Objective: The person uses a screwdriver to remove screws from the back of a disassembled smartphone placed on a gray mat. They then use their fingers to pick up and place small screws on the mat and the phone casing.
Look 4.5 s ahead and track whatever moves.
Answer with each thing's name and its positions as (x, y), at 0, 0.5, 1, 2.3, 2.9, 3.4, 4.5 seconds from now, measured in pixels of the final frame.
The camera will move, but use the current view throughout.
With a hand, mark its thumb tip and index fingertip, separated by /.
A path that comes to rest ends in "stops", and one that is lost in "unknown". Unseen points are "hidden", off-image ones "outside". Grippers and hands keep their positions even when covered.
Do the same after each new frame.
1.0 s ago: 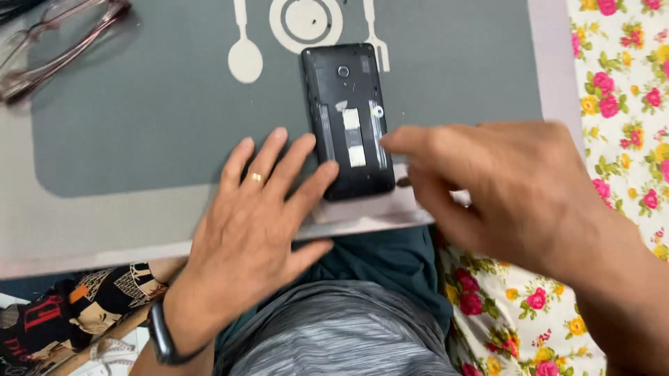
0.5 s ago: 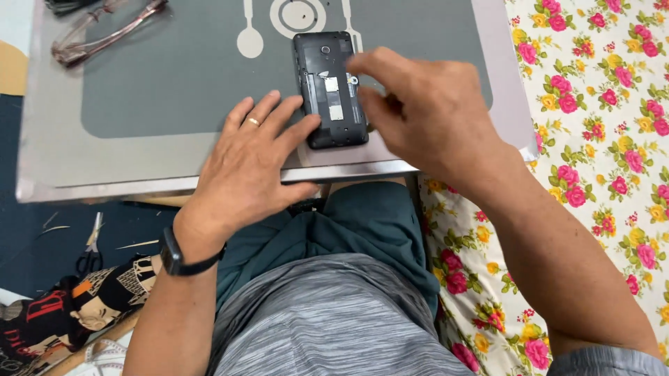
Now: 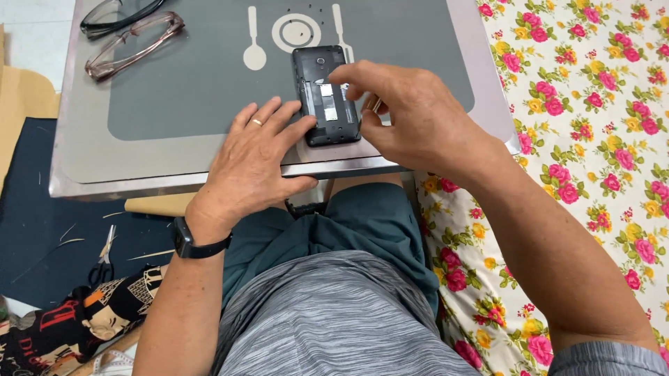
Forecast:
right hand: (376, 110)/(334, 82) (359, 95)/(342, 76) (374, 97)/(348, 76) (352, 95)/(344, 75) (375, 106)/(339, 75) (360, 88)/(348, 86) (359, 83)/(348, 76)

